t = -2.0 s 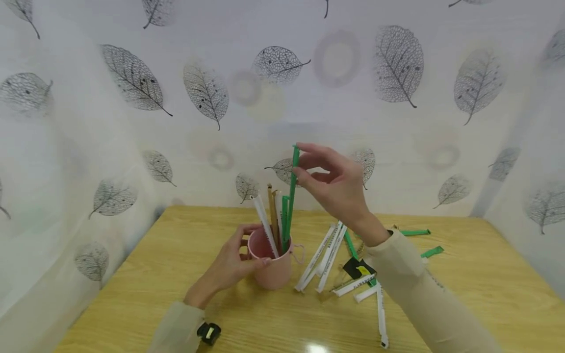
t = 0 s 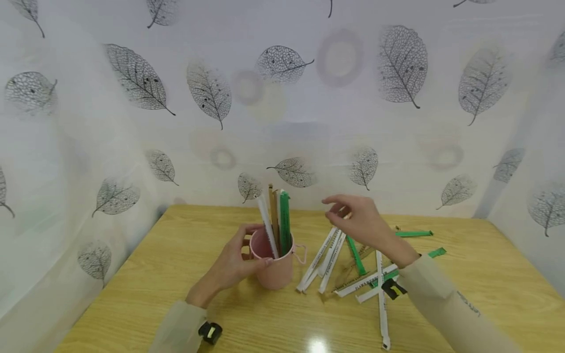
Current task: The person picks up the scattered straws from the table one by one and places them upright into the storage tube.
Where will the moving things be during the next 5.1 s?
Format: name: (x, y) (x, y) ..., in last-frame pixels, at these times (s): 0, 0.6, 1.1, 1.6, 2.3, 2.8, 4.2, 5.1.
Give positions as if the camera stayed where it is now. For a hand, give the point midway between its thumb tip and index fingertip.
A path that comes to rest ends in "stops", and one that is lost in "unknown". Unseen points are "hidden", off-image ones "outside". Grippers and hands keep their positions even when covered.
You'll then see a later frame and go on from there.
white wrapped straw: (382, 299) (382, 299) (382, 296) (382, 279) (353, 230) (319, 209) (291, 231) (284, 224)
right hand: (325, 209) (374, 242) (375, 245) (374, 226) (355, 182) (325, 167) (289, 211) (326, 197)

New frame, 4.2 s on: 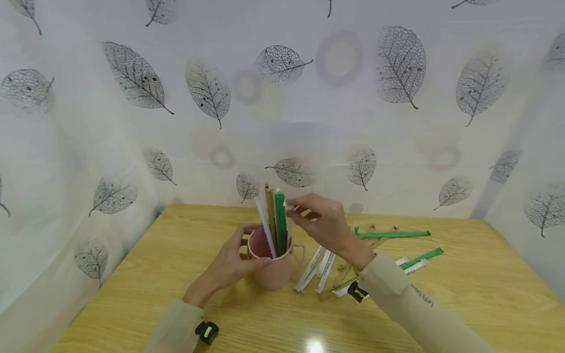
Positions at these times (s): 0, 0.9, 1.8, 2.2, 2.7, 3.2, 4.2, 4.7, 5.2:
white wrapped straw: (327, 271) (327, 271) (333, 261) (334, 265) (341, 244) (347, 219) (319, 200) (295, 199) (290, 217)
right hand: (287, 211) (325, 197) (341, 217) (344, 222) (352, 207) (354, 182) (322, 162) (305, 160) (291, 186)

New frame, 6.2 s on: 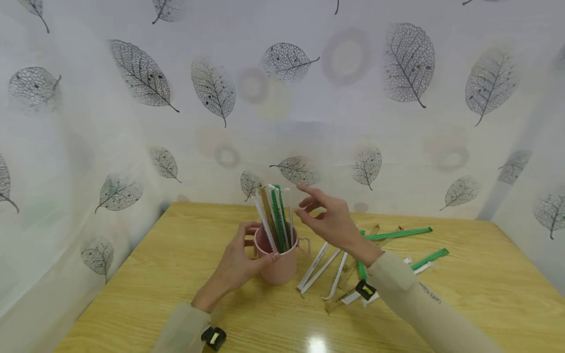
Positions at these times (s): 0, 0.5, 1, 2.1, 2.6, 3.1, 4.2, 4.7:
green wrapped straw: (361, 269) (361, 269) (356, 246) (375, 205) (364, 219) (341, 200) (296, 216) (295, 220)
right hand: (298, 200) (347, 230) (360, 272) (394, 205) (387, 196) (354, 168) (296, 189) (293, 199)

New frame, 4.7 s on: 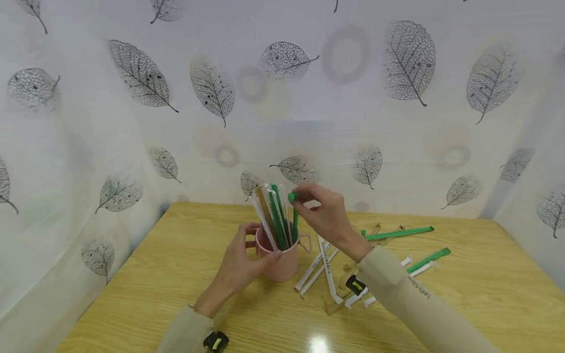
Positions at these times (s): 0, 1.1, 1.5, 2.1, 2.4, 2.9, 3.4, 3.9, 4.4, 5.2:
white wrapped straw: (327, 266) (326, 264) (326, 263) (338, 238) (339, 202) (316, 192) (302, 198) (294, 207) (294, 217) (293, 216)
right hand: (293, 199) (316, 224) (319, 229) (332, 195) (339, 166) (328, 154) (306, 164) (293, 183) (293, 196) (298, 205)

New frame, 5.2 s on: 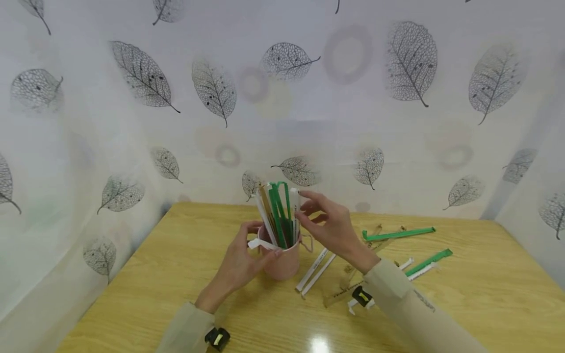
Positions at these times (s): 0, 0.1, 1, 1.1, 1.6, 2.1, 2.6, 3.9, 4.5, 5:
green wrapped straw: (400, 234) (400, 234) (414, 232) (416, 230) (418, 234) (430, 240) hidden (298, 204) (296, 220) (297, 226)
right hand: (299, 205) (303, 205) (368, 238) (369, 240) (371, 241) (368, 226) (349, 203) (299, 172) (294, 201) (296, 212)

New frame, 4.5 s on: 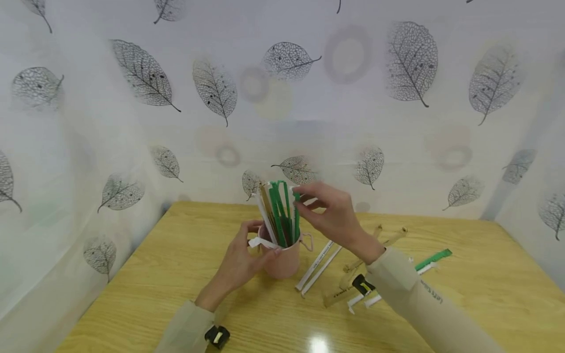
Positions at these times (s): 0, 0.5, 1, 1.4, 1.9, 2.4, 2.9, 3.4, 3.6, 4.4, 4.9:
white wrapped straw: (324, 267) (324, 267) (324, 267) (324, 267) (325, 266) (341, 273) (353, 244) (343, 210) (330, 205) (301, 213) (296, 226)
right hand: (295, 200) (297, 211) (305, 205) (335, 213) (345, 239) (347, 229) (360, 200) (362, 171) (354, 165) (310, 187) (299, 212)

